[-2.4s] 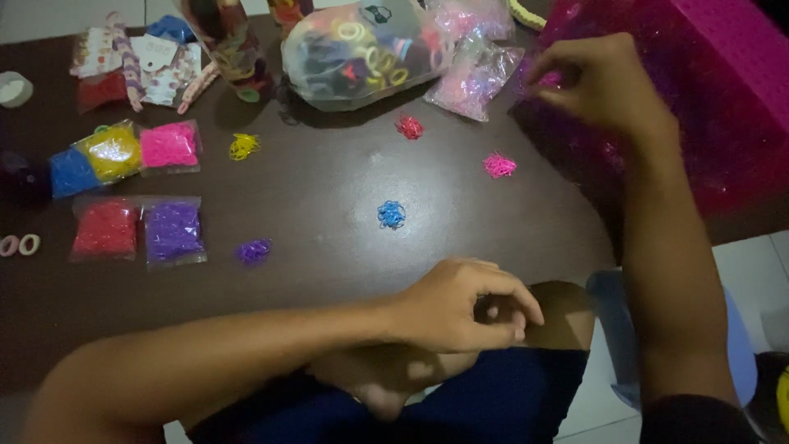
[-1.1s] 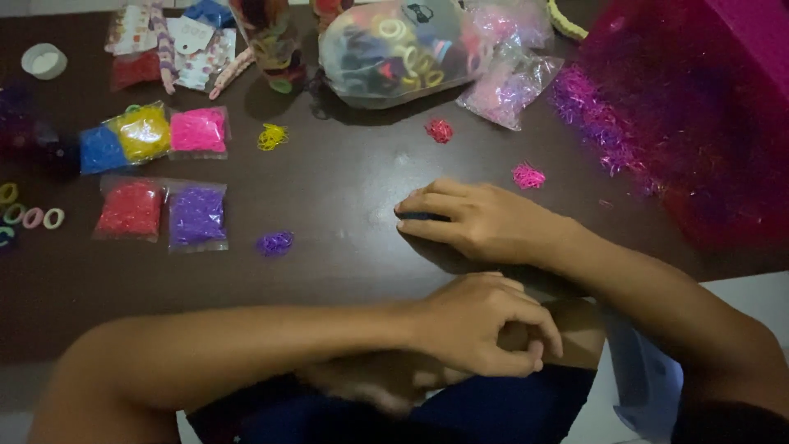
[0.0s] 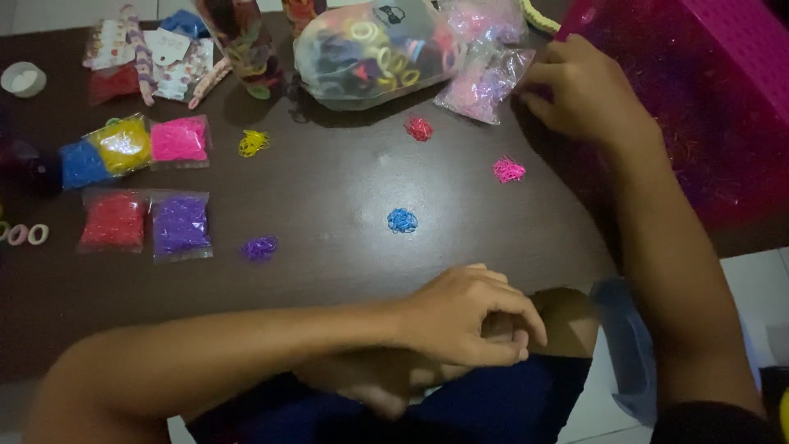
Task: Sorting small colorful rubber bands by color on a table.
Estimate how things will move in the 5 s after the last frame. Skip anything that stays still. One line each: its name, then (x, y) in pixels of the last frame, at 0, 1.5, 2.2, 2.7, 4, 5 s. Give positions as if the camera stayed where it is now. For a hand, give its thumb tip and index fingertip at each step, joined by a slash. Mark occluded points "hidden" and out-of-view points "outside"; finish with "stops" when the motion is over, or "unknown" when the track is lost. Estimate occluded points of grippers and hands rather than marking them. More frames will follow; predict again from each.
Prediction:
small purple rubber band: hidden (406, 144) (251, 246) hidden hidden hidden
left hand: (514, 348)/(531, 345) (397, 147)/(399, 137) (242, 246)/(241, 238) (272, 251)/(265, 232) (431, 174)/(423, 171) (423, 159)/(416, 163)
right hand: (535, 96)/(523, 79) (481, 108)/(482, 94) (497, 81)/(499, 69) (567, 61)/(543, 39) (595, 82)/(583, 64) (596, 156)/(582, 140)

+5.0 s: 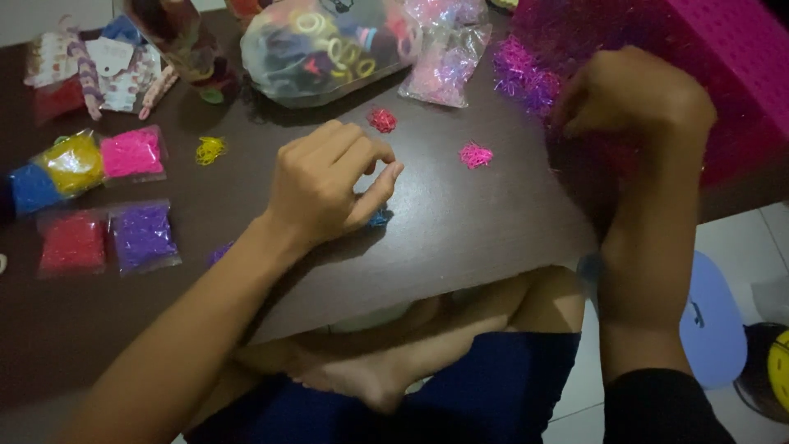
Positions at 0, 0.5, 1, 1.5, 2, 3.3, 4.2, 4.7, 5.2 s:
right hand: (574, 134)/(558, 119) (572, 95)/(557, 74) (557, 79)/(548, 55) (502, 77)/(498, 50) (572, 85)/(557, 60) (562, 44)/(555, 26) (552, 50)/(544, 31) (537, 57)/(528, 42) (535, 55)/(524, 36)

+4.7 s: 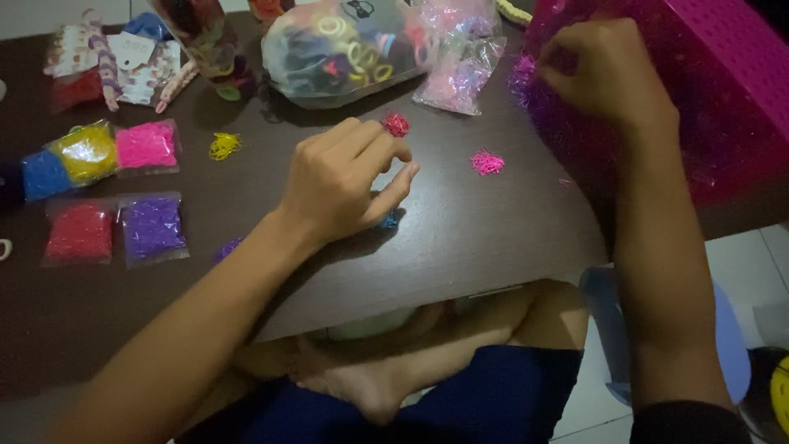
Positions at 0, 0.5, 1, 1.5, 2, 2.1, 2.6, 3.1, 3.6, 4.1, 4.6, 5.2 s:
left hand: (409, 157)/(400, 159) (406, 155)/(399, 154) (406, 156)/(400, 152) (402, 141)/(399, 113) (393, 136)/(391, 128) (392, 134)/(390, 129) (392, 135)/(391, 128) (391, 137)/(388, 134) (389, 135)/(385, 133) (398, 146)/(390, 135) (327, 107)/(326, 96) (180, 124)/(184, 116)
right hand: (552, 68)/(544, 53) (550, 66)/(541, 48) (557, 57)/(545, 44) (407, 144)/(402, 142) (412, 121)/(411, 137) (411, 118)/(412, 137) (404, 124)/(414, 125) (409, 122)/(416, 129) (412, 123)/(423, 126) (412, 125)/(425, 130) (413, 108)/(425, 122) (432, 79)/(438, 90)

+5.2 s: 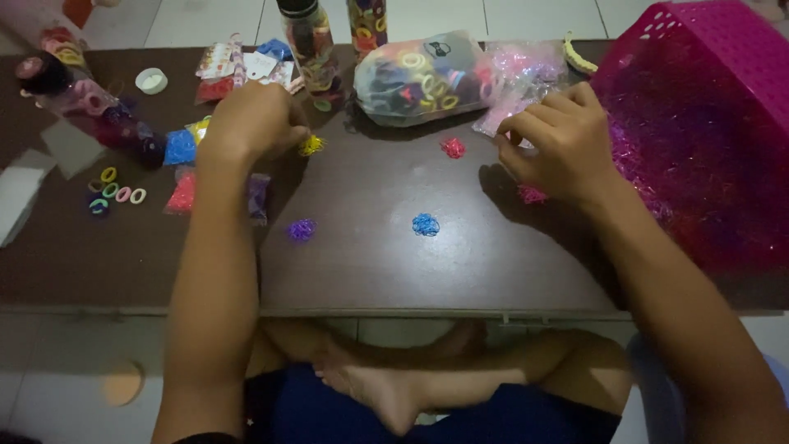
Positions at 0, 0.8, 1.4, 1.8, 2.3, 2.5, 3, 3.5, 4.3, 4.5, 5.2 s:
left hand: (293, 135)/(296, 131) (316, 145)/(303, 127) (307, 143)/(298, 134) (305, 142)/(298, 133) (302, 142)/(300, 136) (302, 142)/(301, 135) (306, 143)/(301, 134) (315, 134)/(305, 116) (452, 259)/(464, 224) stops
right hand: (503, 123)/(507, 132) (519, 107)/(532, 112) (630, 39)/outside (630, 34)/outside (629, 35)/outside (625, 39)/outside (608, 52)/(629, 8) (625, 70)/(617, 67) (602, 116)/(594, 109) (591, 104)/(582, 97) (590, 113)/(587, 106)

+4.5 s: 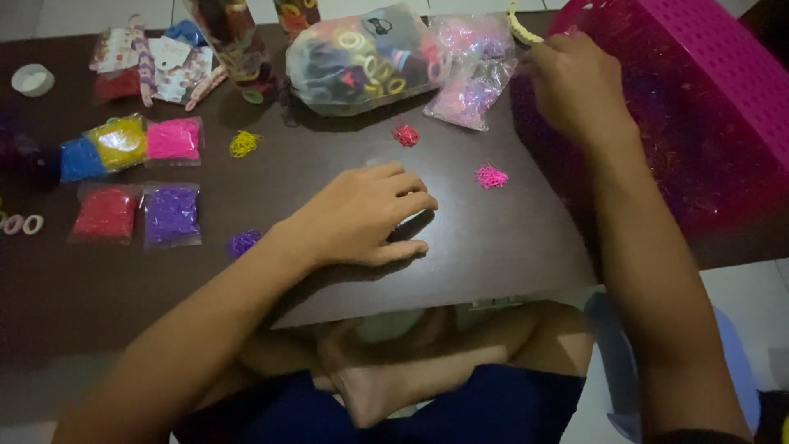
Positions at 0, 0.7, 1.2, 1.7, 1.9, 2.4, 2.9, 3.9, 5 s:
right hand: (540, 70)/(531, 63) (540, 79)/(536, 72) (535, 90)/(539, 75) (543, 84)/(544, 80) (547, 89)/(547, 79) (562, 77)/(549, 66) (549, 77)/(537, 73) (534, 85)/(535, 78) (524, 103)/(516, 97)

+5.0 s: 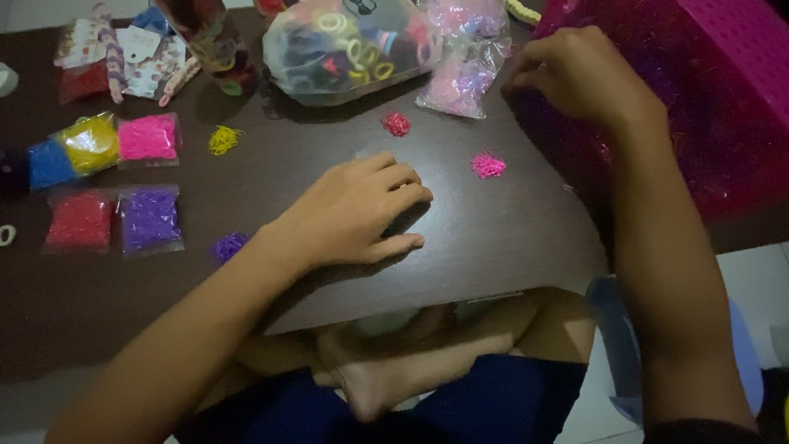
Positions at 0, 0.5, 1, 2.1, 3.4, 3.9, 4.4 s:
small red rubber band: hidden hidden (503, 94) (397, 114) hidden hidden hidden
left hand: (419, 238)/(422, 198) (418, 238)/(424, 197) (416, 236)/(421, 195) (362, 149)/(356, 119) (384, 172)/(384, 150) (402, 155)/(400, 138) (397, 152)/(398, 133)
right hand: (521, 81)/(513, 74) (524, 82)/(515, 75) (516, 102)/(522, 85) (409, 106)/(409, 102) (530, 68)/(537, 56) (416, 131)/(420, 128) (499, 71)/(504, 63)

